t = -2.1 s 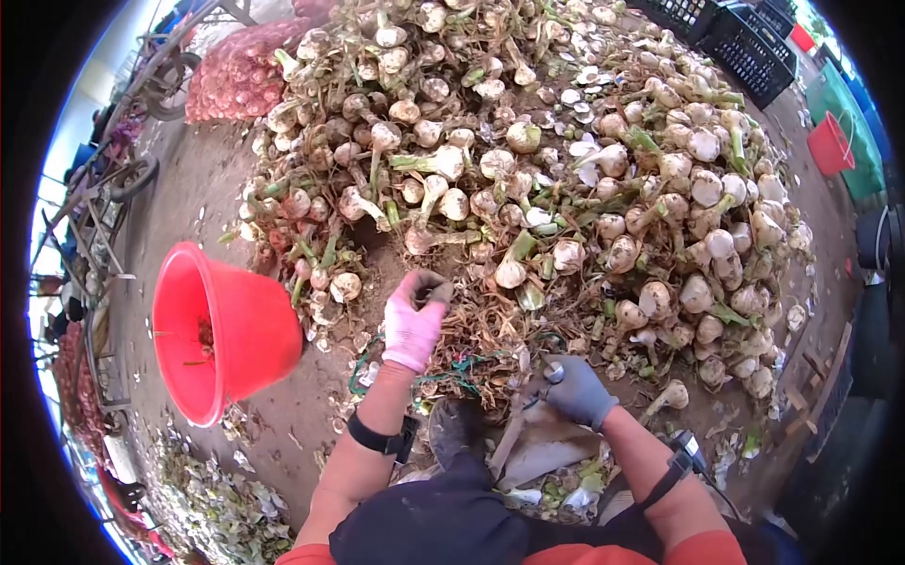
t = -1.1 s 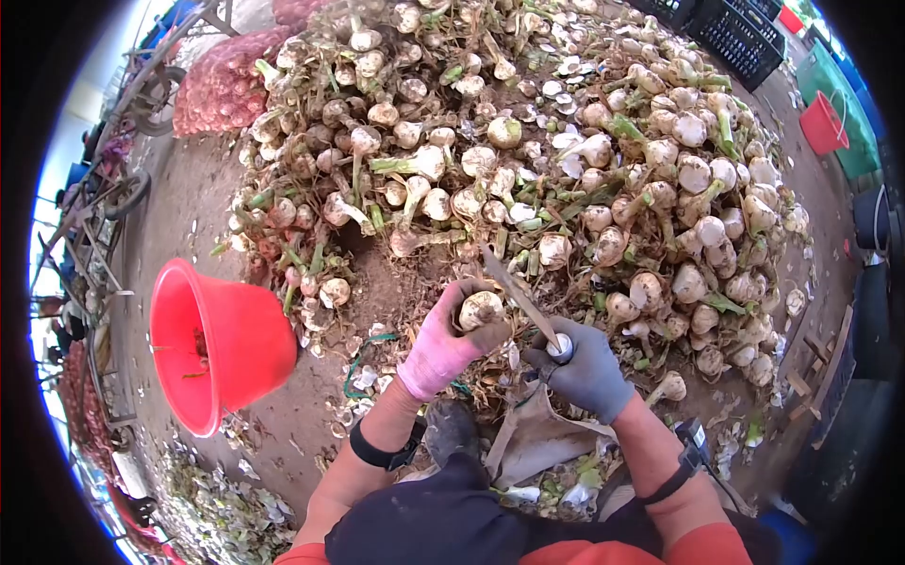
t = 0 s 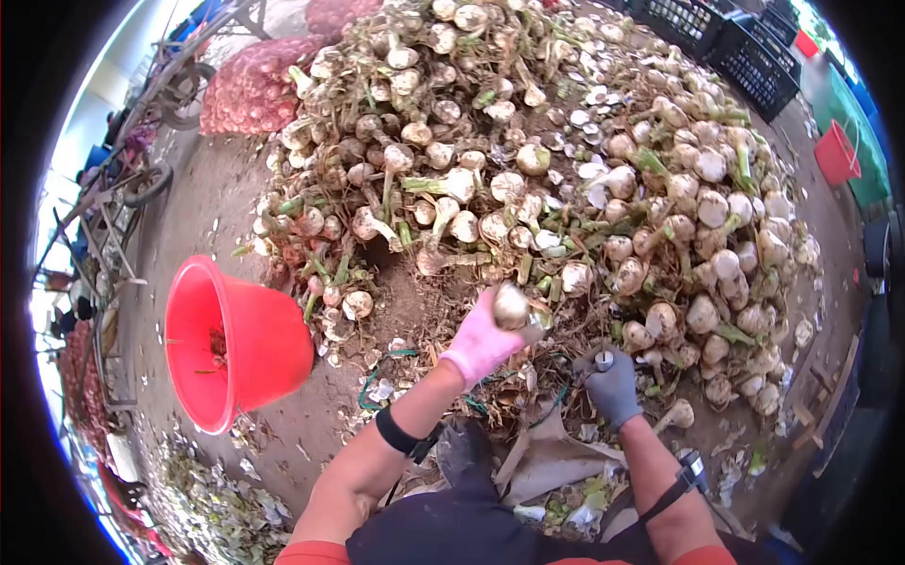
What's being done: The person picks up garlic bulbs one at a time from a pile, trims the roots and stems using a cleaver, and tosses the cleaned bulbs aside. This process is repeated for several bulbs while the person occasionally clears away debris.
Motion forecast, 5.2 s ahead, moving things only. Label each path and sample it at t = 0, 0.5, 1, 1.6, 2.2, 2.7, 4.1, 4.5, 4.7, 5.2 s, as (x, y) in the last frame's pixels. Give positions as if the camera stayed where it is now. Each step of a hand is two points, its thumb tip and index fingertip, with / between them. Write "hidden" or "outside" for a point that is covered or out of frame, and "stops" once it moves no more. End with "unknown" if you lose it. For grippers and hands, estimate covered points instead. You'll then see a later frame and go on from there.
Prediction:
metal cleaver: (595, 319) (583, 305) (528, 333) (534, 338) (487, 394) (587, 344) (554, 340) (543, 357) (492, 365) (488, 407)
brownish garlic bulb: (430, 261) (432, 268) (483, 346) (478, 327) (511, 356) (583, 254) hidden hidden hidden hidden
dirt-stained garlic bulb: (356, 305) (356, 305) (356, 305) (356, 305) (356, 305) (356, 305) (471, 354) (481, 344) (497, 342) (509, 368)
left hand: (548, 336)/(519, 289) (450, 283)/(426, 255) (508, 363)/(495, 329) (498, 356)/(474, 308) (533, 392)/(514, 341) (562, 315)/(530, 251) (493, 378)/(475, 334) (515, 379)/(489, 314) (524, 387)/(499, 317) (526, 400)/(506, 352)
right hand: (583, 363)/(586, 355) (556, 365)/(563, 364) (536, 376)/(544, 370) (538, 393)/(548, 383) (527, 403)/(531, 381) (566, 365)/(572, 361) (545, 384)/(550, 376) (531, 402)/(535, 393) (537, 397)/(537, 379) (529, 405)/(533, 396)

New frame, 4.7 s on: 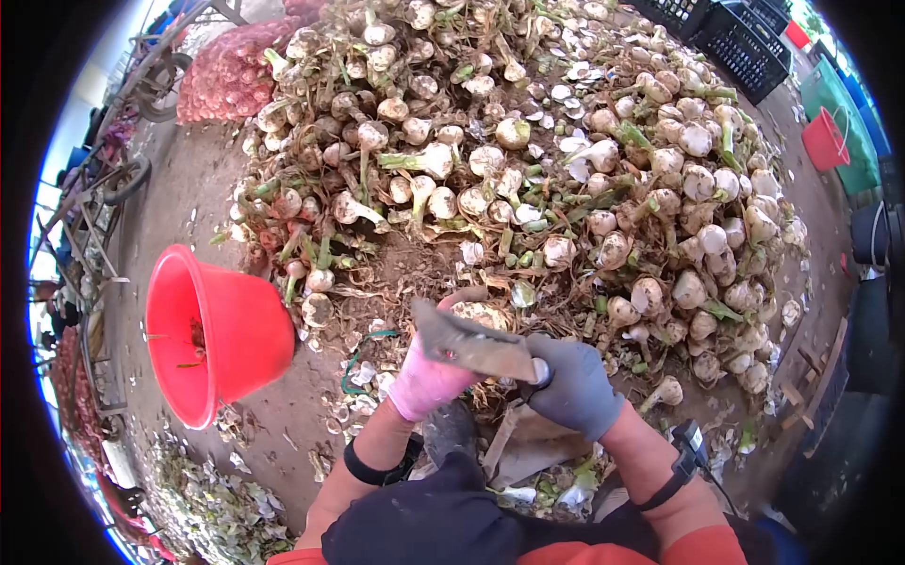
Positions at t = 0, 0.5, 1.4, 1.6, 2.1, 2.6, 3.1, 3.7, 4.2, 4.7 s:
metal cleaver: (474, 343) (472, 387) (555, 288) (541, 311) (497, 333) (503, 330) (457, 369) (565, 290) (560, 282) (477, 337)
dirt-stained garlic bulb: (478, 318) (492, 346) hidden hidden hidden hidden hidden hidden hidden hidden
garlic bulb with green stem: (320, 280) (320, 280) (367, 290) (375, 292) (472, 340) (449, 309) (481, 330) (491, 346) hidden hidden
large garlic bulb with long stem: (317, 311) (317, 311) (319, 307) (320, 307) (371, 307) (371, 307) (371, 307) (371, 307) hidden hidden
left hand: (507, 365)/(480, 292) (510, 379)/(488, 329) (338, 277)/(309, 269) (387, 298)/(368, 276) (491, 354)/(484, 326) (472, 340)/(446, 287) (511, 367)/(485, 303) (520, 367)/(503, 321) (409, 301)/(389, 271) (469, 344)/(474, 319)
right hand: (522, 375)/(521, 356) (514, 384)/(518, 375) (535, 353)/(541, 351) (522, 355)/(529, 354) (528, 366)/(529, 345) (521, 377)/(527, 364) (521, 387)/(518, 372) (570, 338)/(576, 326) (539, 350)/(544, 346) (512, 373)/(519, 356)

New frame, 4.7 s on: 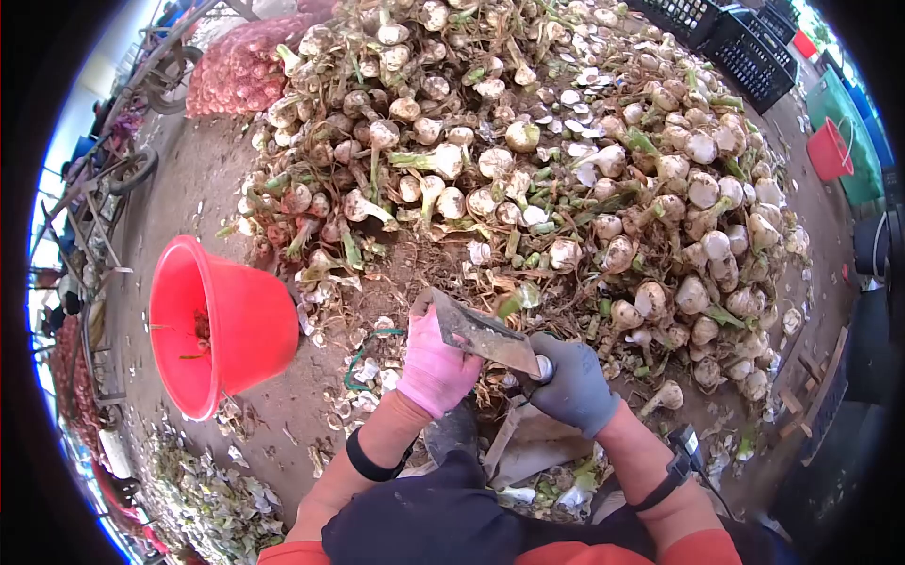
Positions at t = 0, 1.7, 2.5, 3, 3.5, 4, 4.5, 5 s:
metal cleaver: (484, 335) (538, 282) (592, 282) (587, 269) (506, 292) (539, 300) (520, 309) (533, 327)
white garlic bulb with green stem: hidden hidden hidden (474, 262) (425, 312) (418, 335) (419, 300) (431, 310)
left hand: (475, 342)/(481, 317) (536, 393)/(538, 344) (530, 171)/(506, 123) (471, 277)/(464, 244) (442, 315)/(429, 295) (445, 347)/(432, 315) (437, 307)/(431, 284) (432, 310)/(448, 288)
right hand: (517, 371)/(525, 355) (556, 344)/(561, 329) (561, 340)/(562, 335) (554, 328)/(556, 327) (508, 348)/(515, 342) (523, 362)/(526, 360) (501, 375)/(507, 371) (516, 364)/(524, 361)

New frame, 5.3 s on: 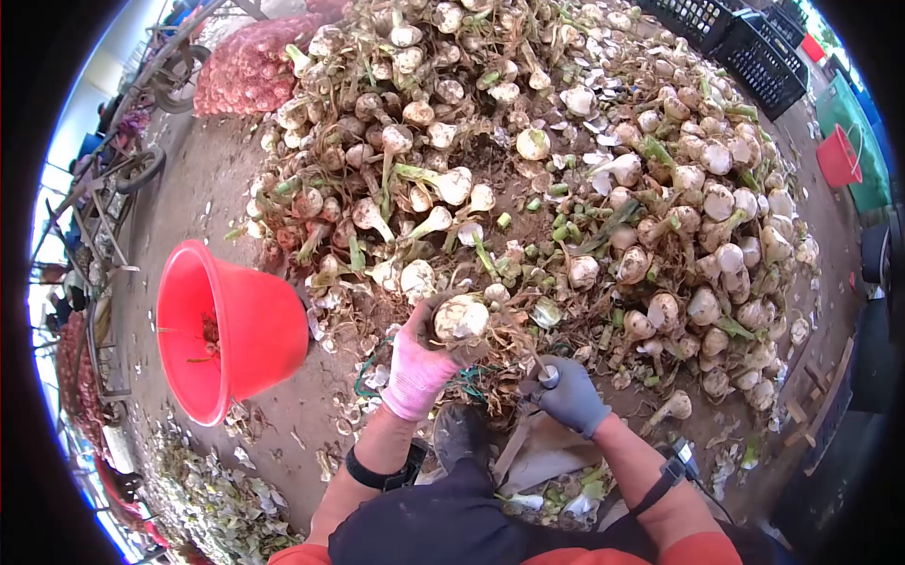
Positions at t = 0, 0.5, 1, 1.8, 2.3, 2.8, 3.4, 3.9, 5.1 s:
metal cleaver: (532, 353) (466, 381) (573, 298) (547, 323) (474, 347) (477, 390) (552, 314) (545, 305) (470, 353)
white garlic bulb with green stem: (461, 319) (485, 340) (487, 355) hidden hidden hidden hidden hidden hidden
large white garlic bulb: (417, 280) (417, 280) (417, 280) (438, 293) (481, 321) (500, 347) (474, 310) (477, 344) hidden
dirt-stained garlic bulb: hidden (442, 323) (442, 323) (442, 323) (442, 323) (442, 323) (442, 323) (442, 323) (478, 328)
left hand: (489, 345)/(457, 290) (515, 378)/(491, 315) (509, 370)/(494, 326) (425, 322)/(411, 281) (492, 378)/(492, 307) (527, 395)/(499, 322) (506, 334)/(477, 292) (481, 328)/(501, 324) (505, 372)/(490, 298)
right hand: (522, 387)/(530, 379) (522, 401)/(523, 381) (579, 344)/(581, 332) (534, 368)/(543, 361) (532, 386)/(524, 362) (522, 391)/(532, 377) (550, 363)/(558, 351) (555, 358)/(561, 341) (522, 389)/(523, 370)

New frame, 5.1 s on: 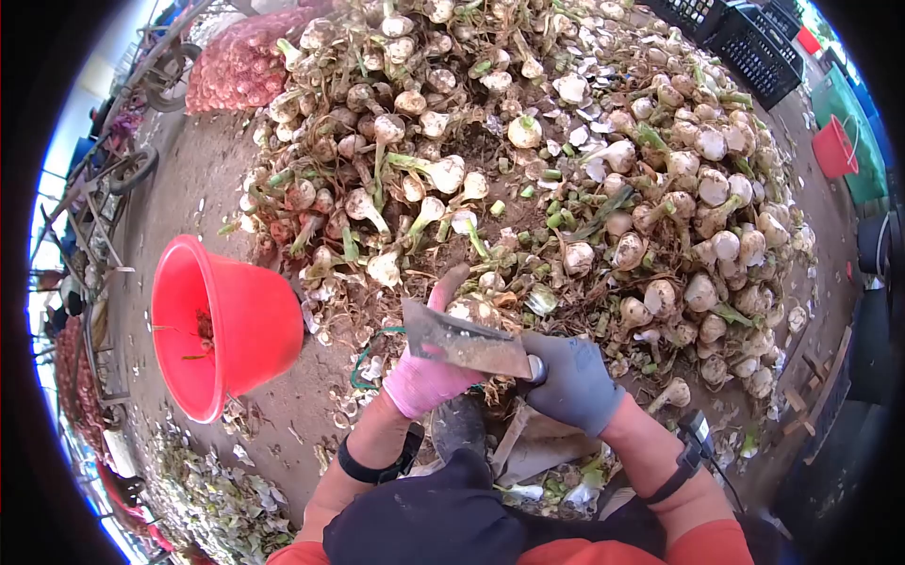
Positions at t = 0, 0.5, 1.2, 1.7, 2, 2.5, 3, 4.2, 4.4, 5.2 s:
metal cleaver: (465, 340) (482, 376) (487, 352) (590, 312) (587, 301) (533, 297) (572, 287) (463, 361) (469, 368) (576, 264)
dirt-stained garlic bulb: (472, 314) (493, 337) (513, 276) (532, 212) hidden hidden hidden hidden hidden hidden
small garlic bulb with thin stem: (491, 281) (491, 281) (491, 281) (490, 282) (489, 282) (476, 305) (485, 332) (488, 319) (493, 328) hidden
left hand: (501, 359)/(484, 284) (526, 391)/(507, 329) (466, 316)/(481, 305) (518, 260)/(521, 225) (497, 299)/(479, 277) (492, 330)/(479, 289) (496, 353)/(486, 304) (520, 364)/(495, 296) (506, 359)/(497, 304) (436, 234)/(424, 209)
right hand: (519, 376)/(519, 357) (529, 366)/(534, 352) (520, 375)/(522, 352) (566, 334)/(574, 333) (559, 337)/(566, 334) (533, 345)/(542, 335) (558, 348)/(562, 337) (528, 382)/(524, 362) (524, 373)/(531, 361) (550, 331)/(557, 330)

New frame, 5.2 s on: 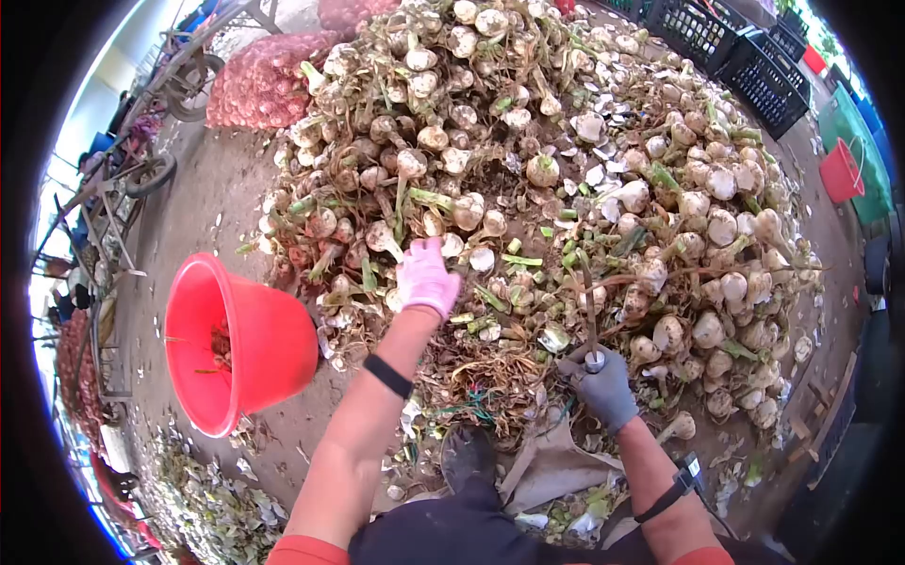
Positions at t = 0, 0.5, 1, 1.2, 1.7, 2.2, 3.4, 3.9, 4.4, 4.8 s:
metal cleaver: (590, 304) (519, 338) (485, 397) (584, 324) (517, 360) (586, 317) (559, 346) (531, 341) (494, 397) (583, 335)
garlic bulb with dry stem: (493, 223) (501, 357) (518, 358) (522, 382) (478, 334) (468, 336) hidden hidden hidden hidden
white garlic bulb with stalk: (394, 299) (394, 299) (394, 299) (394, 299) (394, 299) (394, 299) (488, 350) (505, 345) (521, 361) (523, 413)
left hand: (455, 270)/(444, 246) (514, 364)/(512, 334) (539, 396)/(524, 345) (551, 411)/(540, 367) (480, 334)/(485, 317) (488, 331)/(483, 321) (493, 363)/(485, 328) (525, 374)/(498, 308) (542, 402)/(513, 341) (536, 426)/(528, 374)
right hand: (562, 368)/(569, 367) (552, 381)/(553, 360) (540, 403)/(545, 388) (585, 364)/(587, 353) (543, 390)/(550, 375) (577, 378)/(585, 372) (551, 395)/(559, 390) (547, 397)/(551, 383) (538, 408)/(546, 396) (583, 380)/(589, 373)

